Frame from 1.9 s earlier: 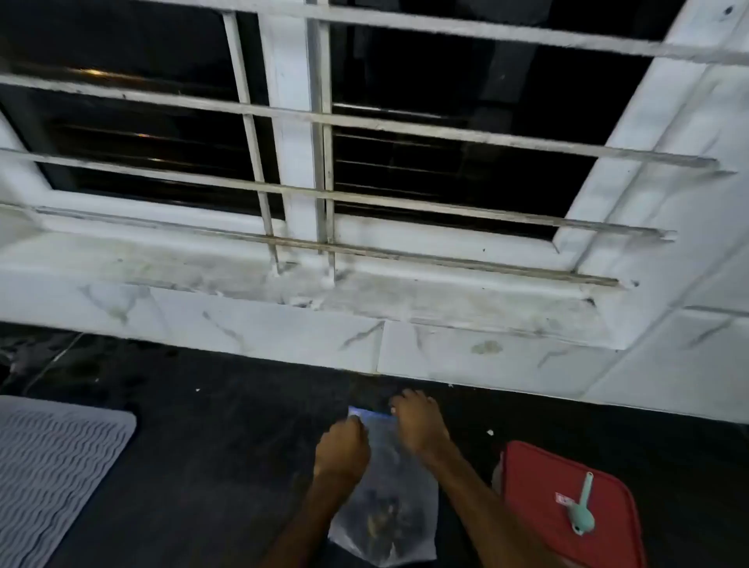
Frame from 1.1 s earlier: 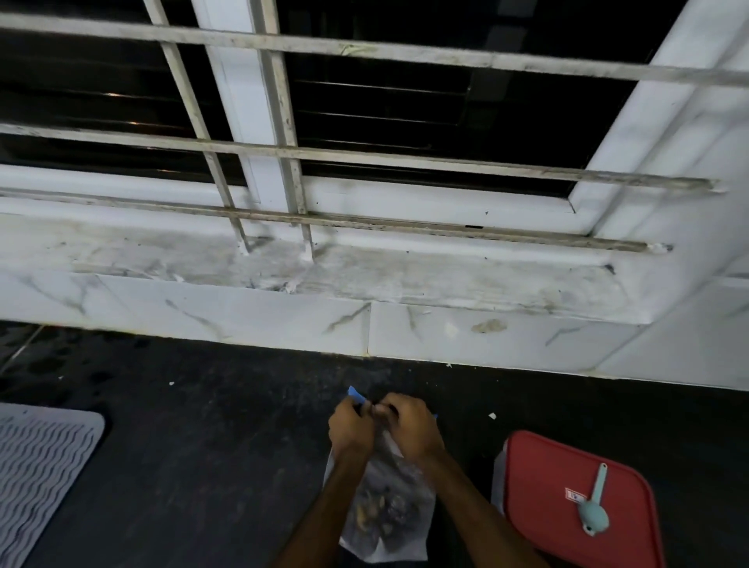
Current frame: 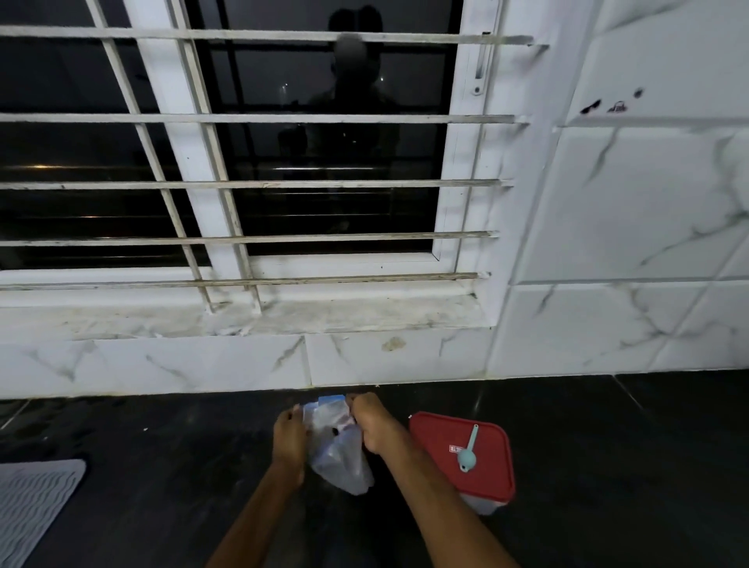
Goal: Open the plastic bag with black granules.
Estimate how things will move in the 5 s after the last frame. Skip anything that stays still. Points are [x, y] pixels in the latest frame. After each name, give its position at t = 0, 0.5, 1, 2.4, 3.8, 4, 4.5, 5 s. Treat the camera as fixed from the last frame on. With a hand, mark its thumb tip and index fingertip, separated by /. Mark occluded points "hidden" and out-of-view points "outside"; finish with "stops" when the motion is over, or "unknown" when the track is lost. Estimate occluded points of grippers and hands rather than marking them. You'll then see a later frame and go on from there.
blue-rimmed zip bag of dark granules: [336, 445] [330, 450] [345, 476] [331, 452] [342, 461] [339, 459] [334, 459] [333, 464]
left hand: [300, 409]/[316, 416] [297, 409]/[311, 422] [338, 440]/[325, 424] [332, 439]/[318, 433] [325, 449]/[329, 445] [317, 455]/[326, 441] [324, 448]/[319, 431] [329, 450]/[326, 462]
right hand: [349, 412]/[337, 419] [319, 414]/[326, 403] [341, 417]/[334, 423] [346, 438]/[342, 434] [353, 431]/[342, 434] [351, 436]/[346, 437] [345, 435]/[339, 439] [348, 448]/[345, 421]

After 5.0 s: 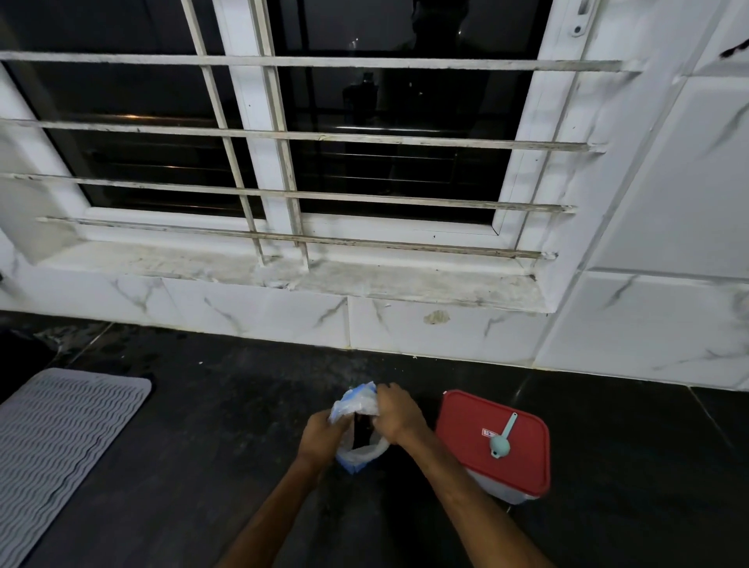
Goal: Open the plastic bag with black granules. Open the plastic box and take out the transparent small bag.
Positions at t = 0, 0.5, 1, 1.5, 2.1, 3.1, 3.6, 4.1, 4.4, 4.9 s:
blue-rimmed zip bag of dark granules: [359, 430] [356, 444] [342, 437] [340, 434] [344, 437] [348, 428] [334, 431] stops
clear plastic box: [497, 487] [497, 487] [497, 487] [497, 487] [497, 487] [497, 487] [497, 487] [502, 499] [504, 508] [474, 516]
red box lid: [494, 442] [494, 442] [494, 442] [494, 442] [494, 442] [494, 442] [494, 442] [490, 449] [478, 457] [454, 454]
light blue measuring spoon: [502, 440] [502, 440] [502, 440] [502, 440] [502, 440] [502, 440] [507, 424] [511, 408] [541, 450] [540, 465]
left hand: [357, 415]/[354, 426] [347, 415]/[356, 413] [329, 403]/[336, 420] [336, 418]/[327, 417] [325, 429]/[323, 422] [342, 426]/[322, 398] [404, 435]/[405, 391] [431, 528]/[445, 496] [460, 507]/[450, 478] [412, 456]/[406, 435]
right hand: [376, 416]/[376, 390] [353, 417]/[352, 430] [343, 415]/[354, 401] [336, 435]/[352, 421] [360, 446]/[375, 426] [358, 423]/[365, 395] [462, 423]/[443, 406] [520, 419]/[511, 397] [539, 449]/[550, 449] [494, 421]/[495, 409]

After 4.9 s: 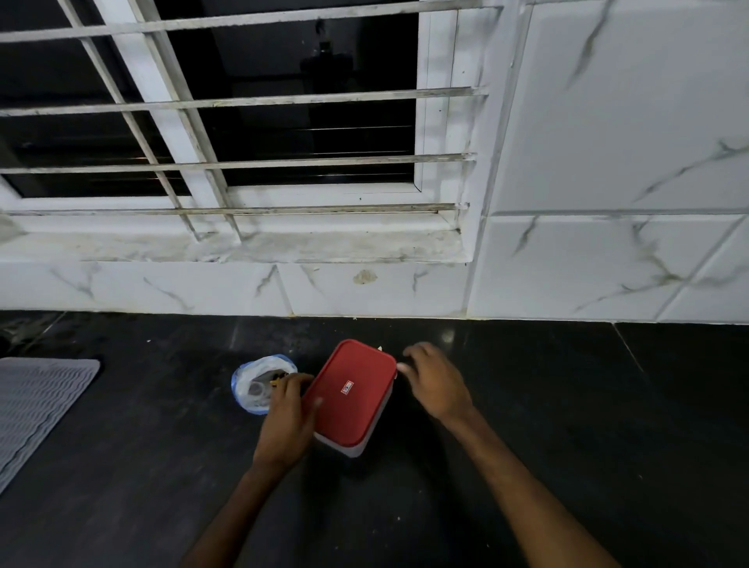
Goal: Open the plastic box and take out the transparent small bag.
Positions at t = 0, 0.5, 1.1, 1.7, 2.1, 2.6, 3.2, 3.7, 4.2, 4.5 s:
clear plastic box: [356, 440] [347, 414] [327, 414] [332, 407] [357, 416] [369, 384] [370, 397] stops
red box lid: [349, 391] [355, 382] [339, 369] [433, 347] [462, 370] [448, 359] [459, 367] stops
left hand: [319, 398]/[315, 381] [303, 449]/[311, 416] [317, 452]/[308, 423] [305, 430]/[308, 409] [322, 397]/[331, 382] [338, 347]/[343, 339] [286, 356]/[284, 340] [276, 355]/[272, 339] [305, 370]/[307, 359] [287, 376]/[289, 363]
right hand: [399, 363]/[406, 353] [307, 464]/[332, 413] [324, 375]/[336, 373] [481, 323]/[466, 333] [506, 352]/[492, 365] [455, 333]/[467, 322] [382, 394]/[376, 388] [365, 388]/[359, 390] [371, 412]/[367, 404] [372, 409]/[372, 407]

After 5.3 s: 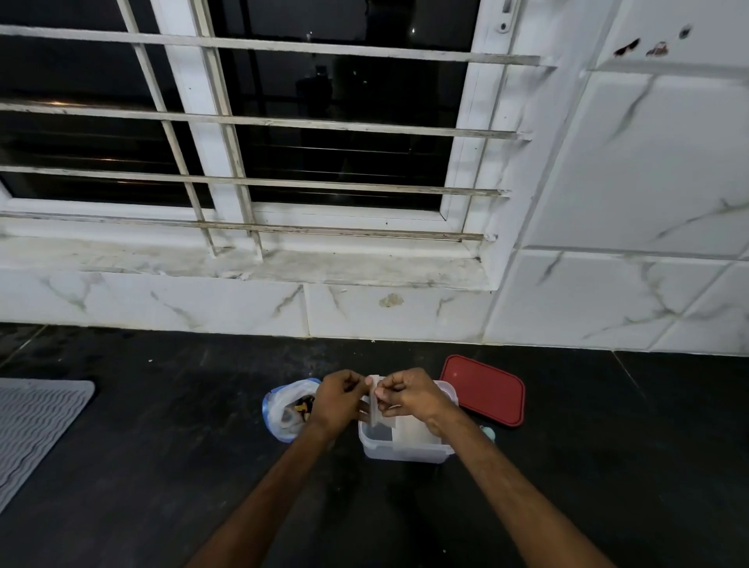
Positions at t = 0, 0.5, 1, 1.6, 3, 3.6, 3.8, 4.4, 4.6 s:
small transparent bag: [374, 402] [364, 398] [355, 385] [361, 386] [335, 379] [335, 385] [330, 391] [345, 453] [357, 477]
left hand: [368, 383]/[369, 391] [363, 382]/[363, 389] [352, 374]/[350, 383] [353, 387]/[348, 380] [354, 380]/[337, 370] [352, 386]/[348, 376] [351, 388]/[342, 370] [360, 453]/[345, 436] [372, 481]/[353, 462]
right hand: [377, 394]/[373, 395] [363, 380]/[361, 386] [363, 378]/[365, 383] [370, 372]/[374, 362] [334, 372]/[346, 363] [332, 380]/[343, 366] [328, 394]/[328, 371] [389, 381]/[386, 380] [447, 413]/[441, 407]

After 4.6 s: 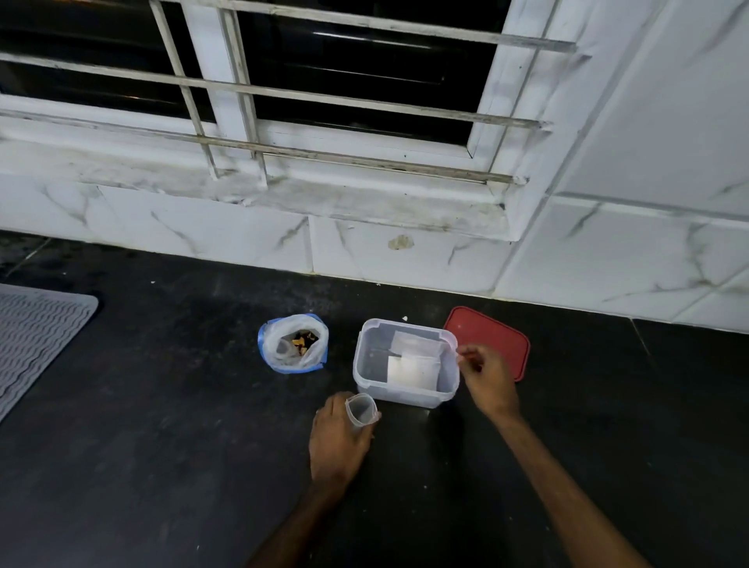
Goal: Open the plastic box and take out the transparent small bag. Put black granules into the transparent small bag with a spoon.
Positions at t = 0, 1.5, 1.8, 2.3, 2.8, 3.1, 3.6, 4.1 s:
blue-rimmed zip bag of dark granules: [294, 343] [294, 343] [294, 343] [310, 348] [309, 335] stops
light blue measuring spoon: hidden [515, 339] [456, 334] [325, 344] [312, 310] [296, 322] [306, 323] [305, 323]
small transparent bag: [362, 411] [384, 404] stops
left hand: [376, 417]/[359, 397] [400, 380]/[353, 360] [374, 374]/[343, 351] [307, 354]/[270, 346] [293, 331]/[281, 327] [286, 331]/[283, 330] [287, 320]/[295, 325] [289, 329]/[295, 320]
right hand: [460, 362]/[455, 355] [499, 342]/[506, 328] [439, 339]/[436, 319] [339, 353]/[339, 341] [320, 325]/[321, 323] [310, 329]/[310, 333] [309, 334]/[311, 337] [314, 334]/[319, 331]

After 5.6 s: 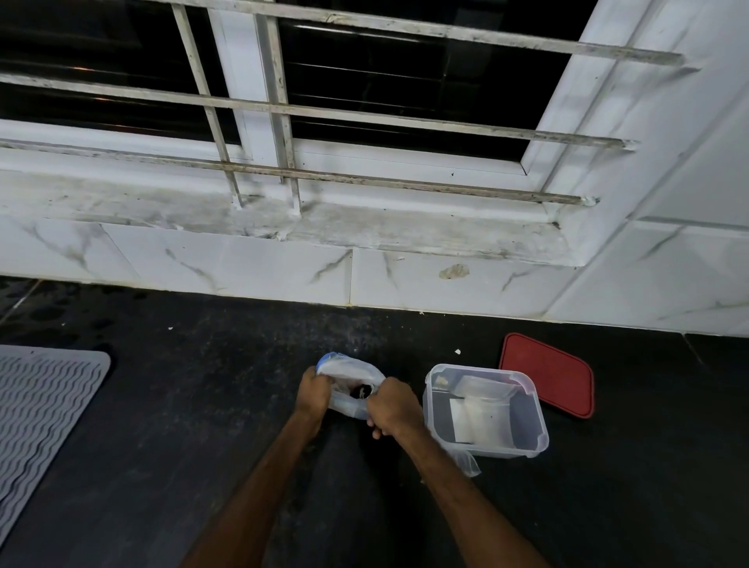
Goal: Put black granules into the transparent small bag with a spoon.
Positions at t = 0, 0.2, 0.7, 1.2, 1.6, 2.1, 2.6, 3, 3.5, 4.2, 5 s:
light blue measuring spoon: [366, 392] [373, 390] [364, 388] [389, 371] [475, 436] [468, 462] [478, 458] [492, 468] [421, 442] [352, 374] [363, 390]
left hand: [328, 375]/[336, 370] [332, 375]/[338, 374] [327, 378]/[325, 372] [324, 388]/[306, 360] [431, 449]/[423, 423] [453, 487]/[451, 468] [455, 491]/[456, 468] [444, 495]/[439, 467] [359, 433]/[354, 449] [331, 404]/[329, 400] [359, 401]/[338, 388]
right hand: [373, 403]/[370, 413] [384, 395]/[376, 409] [379, 395]/[367, 403] [409, 378]/[394, 389] [496, 439]/[488, 452] [483, 473]/[480, 461] [497, 468]/[483, 456] [511, 472]/[502, 471] [434, 444]/[424, 438] [366, 386]/[366, 378] [365, 404]/[364, 411]

